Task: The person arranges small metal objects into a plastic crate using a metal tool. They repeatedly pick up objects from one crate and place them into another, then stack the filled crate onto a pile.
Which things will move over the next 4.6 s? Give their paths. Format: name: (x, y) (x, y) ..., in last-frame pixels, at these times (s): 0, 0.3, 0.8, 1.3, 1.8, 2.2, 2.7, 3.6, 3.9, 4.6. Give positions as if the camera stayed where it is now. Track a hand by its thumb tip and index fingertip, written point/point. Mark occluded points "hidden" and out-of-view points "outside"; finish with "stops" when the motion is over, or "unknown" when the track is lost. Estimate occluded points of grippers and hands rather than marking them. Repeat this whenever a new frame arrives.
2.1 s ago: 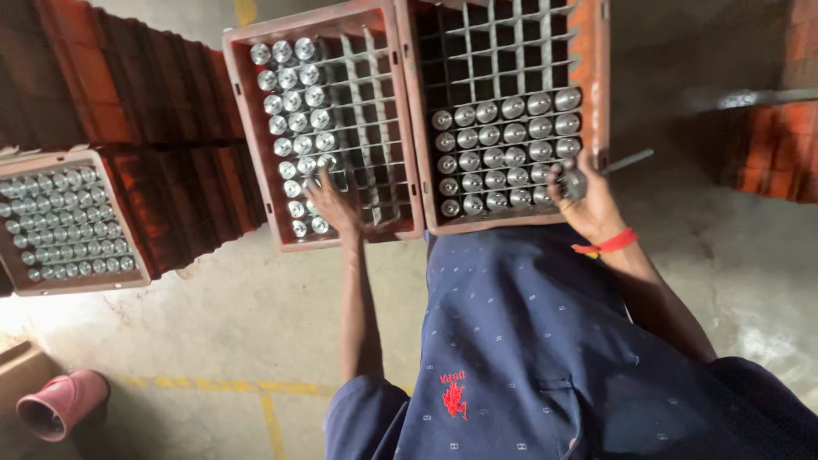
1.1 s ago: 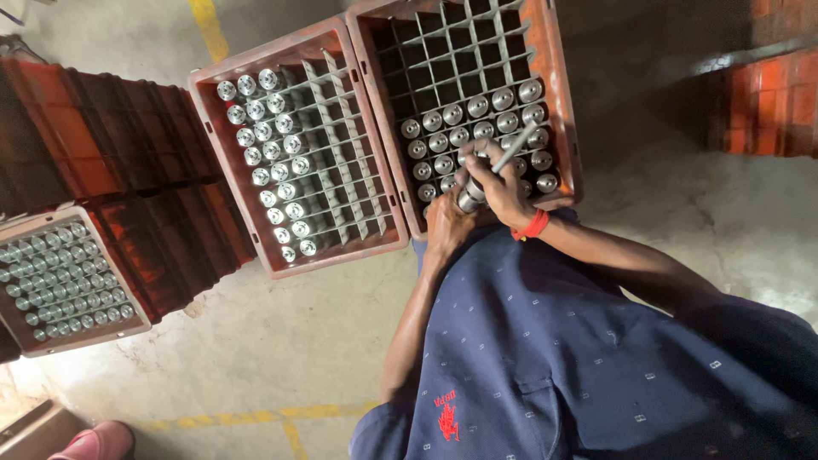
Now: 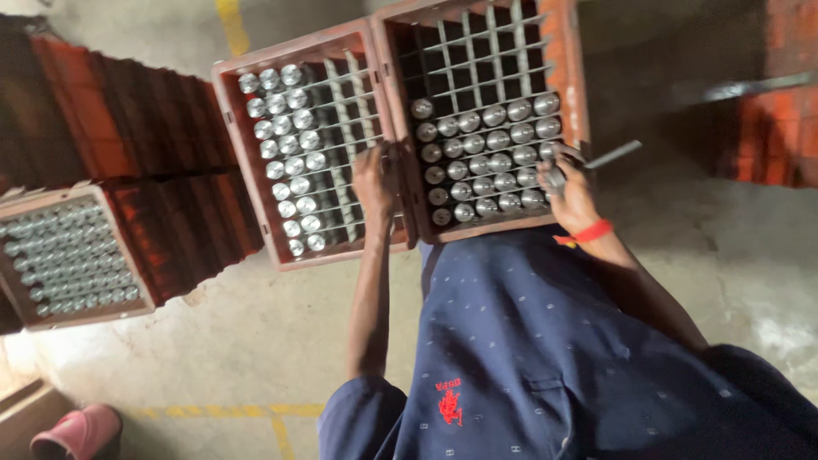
metal gauge tool with rod handle: (573, 171) (549, 176) (539, 192) (509, 173) (575, 142) (571, 174) (548, 188) (519, 164) (586, 132) (578, 175)
small steel cylinder: (314, 161) (316, 161) (308, 186) (479, 209) (448, 139) (444, 105) stops
small steel cylinder: (308, 139) (308, 139) (308, 139) (308, 139) (308, 139) (308, 139) (301, 157) (496, 202) (487, 152) (466, 98)
left hand: (384, 155)/(382, 140) (328, 153)/(306, 140) (322, 186)/(291, 175) (489, 218)/(483, 202) (462, 149)/(436, 126) (396, 146)/(389, 123) (324, 144)/(293, 131) (509, 212)/(494, 192) (502, 167)/(478, 140) (320, 118)/(286, 103)
right hand: (556, 151)/(551, 144) (531, 159)/(530, 155) (515, 184)/(511, 178) (482, 165)/(478, 161) (554, 128)/(555, 117) (550, 161)/(553, 154) (527, 176)/(524, 170) (493, 164)/(487, 158) (568, 115)/(566, 104) (555, 161)/(555, 154)

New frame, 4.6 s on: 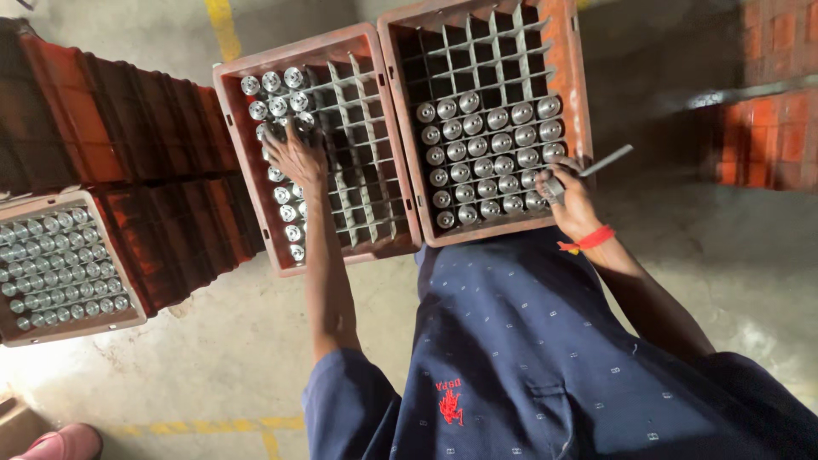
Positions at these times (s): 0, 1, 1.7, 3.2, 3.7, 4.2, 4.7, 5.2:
metal gauge tool with rod handle: (575, 178) (512, 179) (585, 156) (563, 210) (520, 191) (615, 151) (620, 190) (591, 217)
small steel cylinder: (303, 123) (487, 209) (555, 187) (494, 96) stops
small steel cylinder: (299, 101) (299, 101) (299, 101) (335, 152) (491, 218) (511, 104) (518, 90) (518, 90)
left hand: (319, 122)/(285, 106) (501, 213)/(491, 193) (564, 204)/(552, 180) (361, 139)/(332, 136) (501, 232)/(494, 217) (508, 119)/(504, 83) (353, 125)/(341, 96) (312, 59)/(276, 38)
right hand: (552, 164)/(553, 157) (486, 171)/(480, 169) (558, 141)/(557, 138) (543, 198)/(541, 191) (492, 181)/(486, 177) (596, 134)/(596, 125) (606, 170)/(601, 163) (576, 198)/(573, 190)

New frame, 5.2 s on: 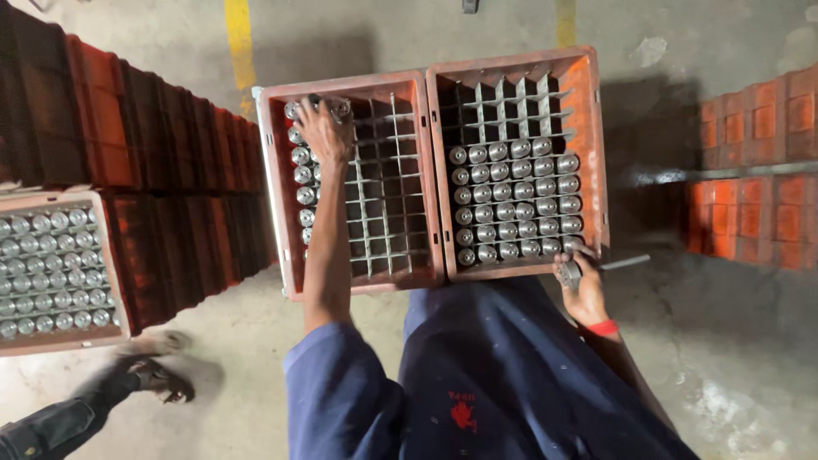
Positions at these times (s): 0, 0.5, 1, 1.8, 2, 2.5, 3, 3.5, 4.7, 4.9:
metal gauge tool with rod handle: (589, 270) (528, 233) (524, 231) (628, 230) (585, 199) (545, 233) (517, 217) (557, 199) (551, 228) (570, 236)
small steel cylinder: (339, 109) (448, 242) (504, 263) (566, 143) stops
small steel cylinder: (335, 272) (335, 272) (335, 272) (335, 272) (332, 270) (322, 287) (488, 258) (491, 222) (452, 133) (452, 133)
left hand: (347, 96)/(317, 73) (470, 243)/(457, 238) (522, 272)/(503, 255) (443, 207)/(432, 192) (337, 258)/(312, 245) (321, 288)/(295, 285) (491, 267)/(480, 249) (501, 235)/(481, 224) (311, 265)/(280, 273) (244, 297)/(239, 301)
right hand: (576, 250)/(573, 243) (504, 225)/(501, 214) (500, 230)/(493, 223) (607, 222)/(605, 221) (559, 189)/(561, 181) (522, 228)/(519, 224) (489, 214)/(484, 207) (535, 187)/(534, 179) (533, 221)/(531, 216) (548, 227)/(548, 222)

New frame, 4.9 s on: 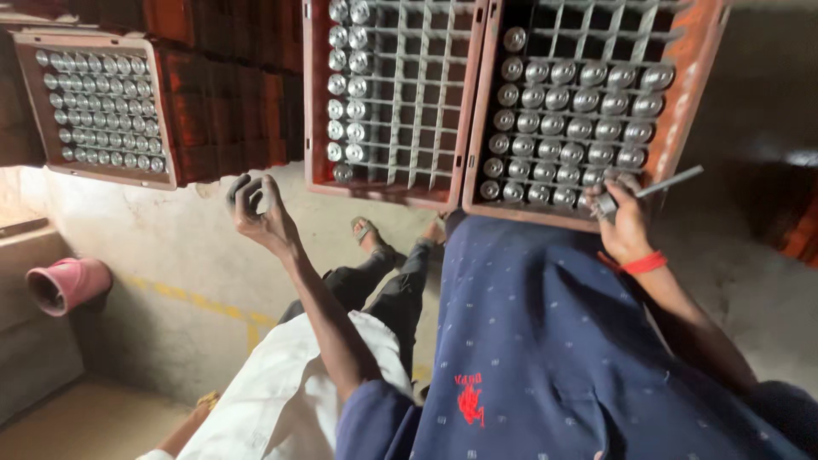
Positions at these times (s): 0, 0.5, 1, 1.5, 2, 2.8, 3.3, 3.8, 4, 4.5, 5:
metal gauge tool with rod handle: (629, 197) (622, 194) (619, 199) (563, 165) (585, 163) (645, 207) (606, 193) (562, 152) (561, 175) (662, 157) (635, 202)
small steel cylinder: (343, 172) (343, 173) (317, 182) (499, 191) (531, 189) (522, 9) stops
small steel cylinder: (354, 153) (354, 153) (354, 153) (354, 153) (354, 153) (354, 153) (334, 170) (506, 183) (521, 200) (519, 29) outside
left hand: (271, 177)/(267, 180) (360, 171)/(315, 165) (320, 190)/(301, 186) (505, 200)/(493, 179) (533, 203)/(526, 185) (388, 151)/(384, 122) (337, 170)/(315, 158) (510, 197)/(502, 169) (529, 210)/(525, 183) (525, 41)/outside (456, 142)/(458, 121)
right hand: (607, 181)/(609, 176) (603, 178)/(602, 172) (601, 184)/(598, 177) (538, 151)/(537, 141) (568, 147)/(571, 138) (633, 182)/(636, 175) (582, 179)/(582, 171) (534, 139)/(534, 131) (534, 157)/(530, 150) (645, 133)/(650, 123) (617, 180)/(618, 174)

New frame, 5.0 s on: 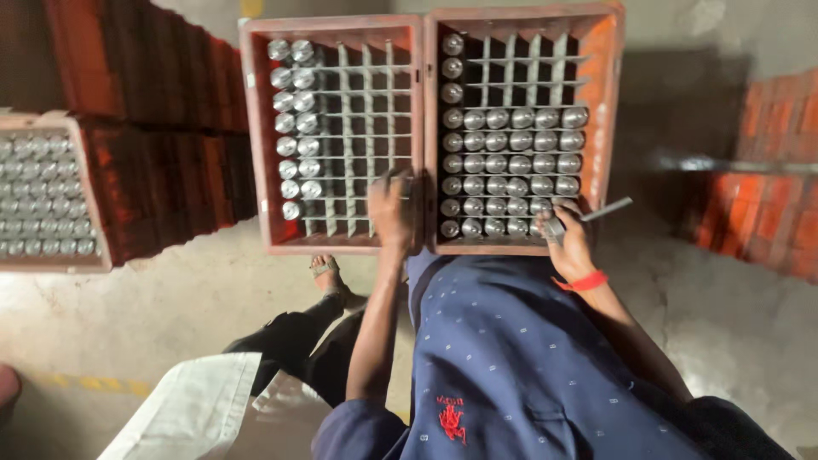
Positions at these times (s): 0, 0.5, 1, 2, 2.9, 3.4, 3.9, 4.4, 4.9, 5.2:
metal gauge tool with rod handle: (575, 221) (531, 201) (494, 199) (555, 179) (565, 193) (518, 201) (497, 209) (599, 177) (581, 216) (559, 198)
small steel cylinder: (290, 210) (288, 214) (421, 215) (510, 210) (476, 95) stops
small steel cylinder: (311, 189) (311, 189) (311, 189) (311, 189) (314, 186) (362, 217) (470, 234) (472, 128) (475, 70) (475, 70)
left hand: (408, 187)/(408, 167) (302, 209)/(279, 204) (427, 221)/(422, 206) (523, 217)/(504, 188) (320, 183)/(304, 163) (382, 201)/(378, 200) (479, 242)/(469, 215) (483, 137)/(456, 94) (420, 137)/(418, 121) (294, 188)/(272, 166)
right hand: (556, 204)/(556, 198) (512, 193)/(508, 187) (469, 190)/(467, 182) (532, 161)/(532, 156) (546, 175)/(545, 171) (494, 192)/(491, 185) (470, 194)/(467, 189) (579, 156)/(580, 148) (562, 201)/(563, 193) (538, 181)/(536, 176)

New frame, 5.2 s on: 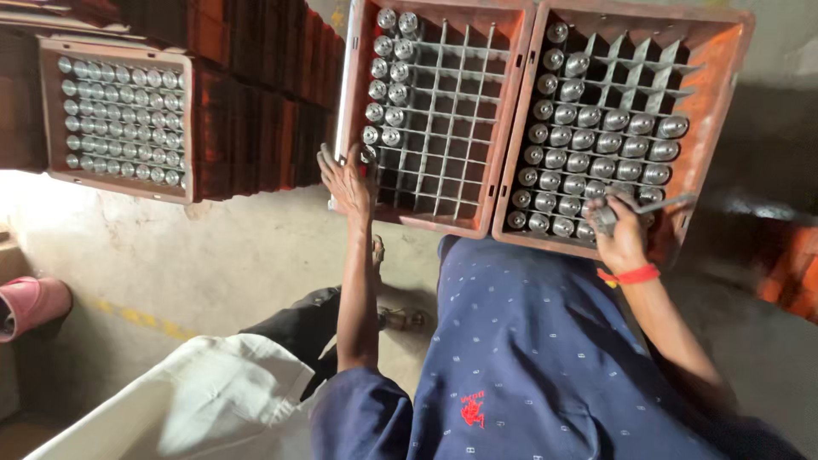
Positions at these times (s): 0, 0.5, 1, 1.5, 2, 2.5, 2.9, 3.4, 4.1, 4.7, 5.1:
metal gauge tool with rod handle: (629, 213) (577, 218) (562, 216) (671, 209) (640, 244) (600, 224) (556, 211) (592, 218) (653, 222) (631, 226) (600, 234)
small steel cylinder: (367, 155) (376, 185) (524, 236) (553, 105) (580, 40) (580, 40) (580, 40) (580, 40) (580, 40) (580, 40) hidden
small steel cylinder: (391, 137) (391, 137) (391, 137) (391, 137) (391, 137) (388, 142) (476, 202) (546, 240) (570, 97) (593, 95) (593, 95)
small steel cylinder: (371, 134) (371, 134) (371, 134) (371, 134) (371, 134) (371, 134) (371, 134) (371, 134) (371, 134) (368, 134) (383, 163)
left hand: (366, 158)/(350, 133) (388, 169)/(378, 164) (534, 249)/(531, 227) (558, 112)/(544, 77) (481, 168)/(488, 145) (393, 155)/(372, 136) (487, 209)/(483, 196) (549, 252)/(546, 228) (562, 103)/(595, 72) (368, 132)/(355, 114) (396, 165)/(386, 155)
right hand: (608, 193)/(607, 188) (558, 204)/(556, 198) (541, 199)/(538, 195) (658, 187)/(662, 180) (625, 221)/(621, 218) (580, 210)/(578, 204) (535, 197)/(534, 189) (570, 201)/(568, 196) (637, 203)/(637, 194) (615, 210)/(617, 204) (582, 218)/(581, 213)

